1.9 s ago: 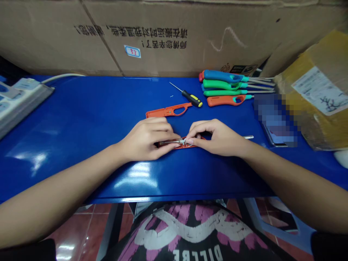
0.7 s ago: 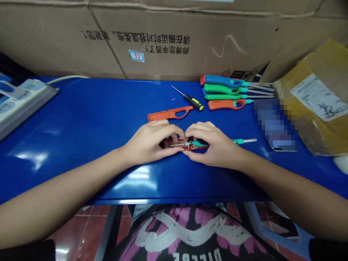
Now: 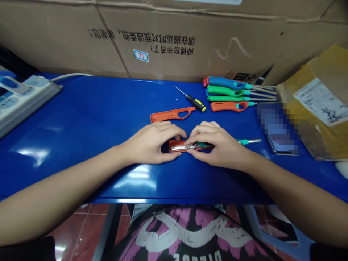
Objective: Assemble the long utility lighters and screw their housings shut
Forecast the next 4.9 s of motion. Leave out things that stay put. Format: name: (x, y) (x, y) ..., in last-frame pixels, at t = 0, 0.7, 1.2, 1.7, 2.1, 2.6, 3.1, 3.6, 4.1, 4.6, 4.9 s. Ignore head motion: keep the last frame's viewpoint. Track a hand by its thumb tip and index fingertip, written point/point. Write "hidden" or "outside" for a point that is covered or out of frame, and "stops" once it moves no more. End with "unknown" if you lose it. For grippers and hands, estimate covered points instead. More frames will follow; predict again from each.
orange utility lighter body: (196, 146) (195, 145) (193, 143) (192, 143) (192, 142) (191, 140) stops
left hand: (181, 152)/(185, 141) (182, 145)/(186, 136) (182, 142)/(185, 136) (184, 143)/(187, 137) (184, 143)/(186, 137) (180, 139)/(183, 135) (182, 145)/(193, 144) (182, 146)/(191, 145) (182, 147)/(190, 145) stops
right hand: (189, 150)/(185, 149) (188, 144)/(188, 142) (196, 137)/(195, 134) (189, 140)/(192, 137) (191, 140)/(191, 137) (203, 137)/(204, 134) (197, 142)/(198, 136) (202, 143)/(197, 137) (204, 142)/(196, 136) (206, 141)/(201, 135) (210, 141)/(211, 138)

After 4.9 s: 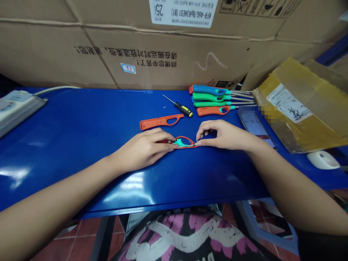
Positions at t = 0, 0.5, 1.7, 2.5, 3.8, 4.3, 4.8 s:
orange lighter housing cover: (162, 121) (162, 120) (178, 139) (174, 140) (172, 143) (173, 139) (175, 138)
left hand: (170, 150)/(178, 149) (159, 129)/(164, 122) (162, 140)/(172, 128) (161, 148)/(167, 137) (162, 152)/(166, 143) (162, 147)/(169, 135) (166, 146)/(166, 143)
right hand: (197, 144)/(198, 141) (194, 145)/(193, 139) (192, 129)/(189, 128) (188, 145)/(183, 134) (185, 147)/(181, 139) (189, 143)/(183, 139) (192, 139)/(187, 134)

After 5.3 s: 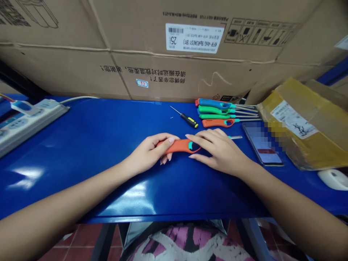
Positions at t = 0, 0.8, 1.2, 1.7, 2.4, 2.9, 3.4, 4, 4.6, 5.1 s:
orange utility lighter body: (186, 146) (187, 153) (189, 153) (185, 153) (188, 144) (187, 146) (186, 146) (184, 145) (186, 154) (185, 150)
orange lighter housing cover: (181, 146) (183, 153) (184, 153) (180, 153) (183, 144) (182, 146) (181, 145) (179, 143) (182, 154) (179, 151)
left hand: (177, 138)/(180, 143) (178, 162)/(183, 150) (178, 164)/(182, 151) (173, 162)/(174, 156) (164, 150)/(170, 144) (170, 153)/(169, 147) (175, 153)/(174, 146) (175, 152)/(178, 140) (179, 158)/(171, 159) (174, 148)/(176, 143)
right hand: (192, 155)/(187, 137) (193, 158)/(189, 149) (195, 155)/(190, 148) (191, 157)/(186, 150) (200, 147)/(199, 144) (199, 147)/(203, 149) (197, 148)/(201, 151) (191, 150)/(184, 135) (194, 154)/(190, 153) (192, 131)/(191, 122)

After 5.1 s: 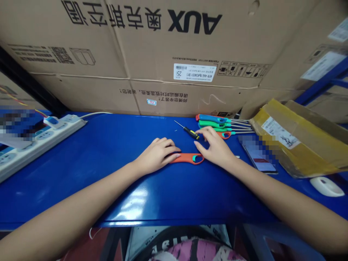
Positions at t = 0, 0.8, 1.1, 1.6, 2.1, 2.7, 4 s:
orange utility lighter body: (190, 158) (193, 167) stops
orange lighter housing cover: (185, 158) (189, 168) stops
black and yellow screwdriver: (189, 131) (202, 131) (199, 137) (200, 145) (209, 142) stops
small silver screw: (176, 130) (177, 131) (176, 141) (178, 149) (180, 154) (182, 158) (179, 155)
left hand: (180, 157)/(181, 153) (179, 129)/(177, 125) (179, 139)/(174, 143) (180, 150)/(176, 153) (180, 155)/(178, 158) (180, 160)/(180, 161) (179, 158)/(179, 158)
right hand: (195, 142)/(194, 135) (207, 130)/(206, 136) (206, 133)/(208, 139) (206, 138)/(208, 143) (216, 124)/(211, 135) (213, 136)/(218, 134) (213, 142)/(216, 137)

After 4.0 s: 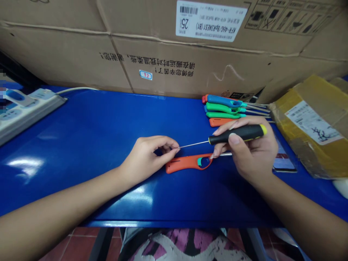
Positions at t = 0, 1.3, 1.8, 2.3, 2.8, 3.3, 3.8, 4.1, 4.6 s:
black and yellow screwdriver: (222, 138) (217, 138) (222, 134) (233, 137) (202, 145) (195, 153) (193, 156) stops
small silver screw: (179, 148) (178, 144) (177, 142) (187, 162) (176, 168) hidden hidden hidden hidden
left hand: (178, 151)/(178, 151) (177, 147)/(176, 148) (180, 155)/(177, 144) (182, 176)/(183, 161) (186, 174)/(185, 160) stops
right hand: (230, 136)/(238, 128) (224, 139)/(229, 131) (231, 131)/(235, 124) (244, 118)/(243, 117) (206, 124)/(209, 125) (199, 141)/(203, 134) (194, 145)/(199, 136) (192, 148)/(197, 139) (187, 151)/(194, 143)

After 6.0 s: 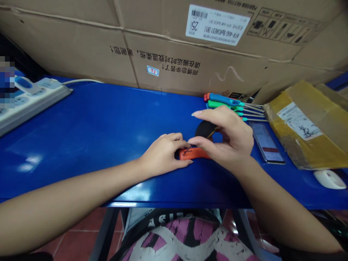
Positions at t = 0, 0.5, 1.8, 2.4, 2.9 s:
right hand: (194, 140)/(192, 115) (203, 134)/(192, 114) (203, 135)/(191, 119) (201, 146)/(190, 121) (208, 133)/(193, 114)

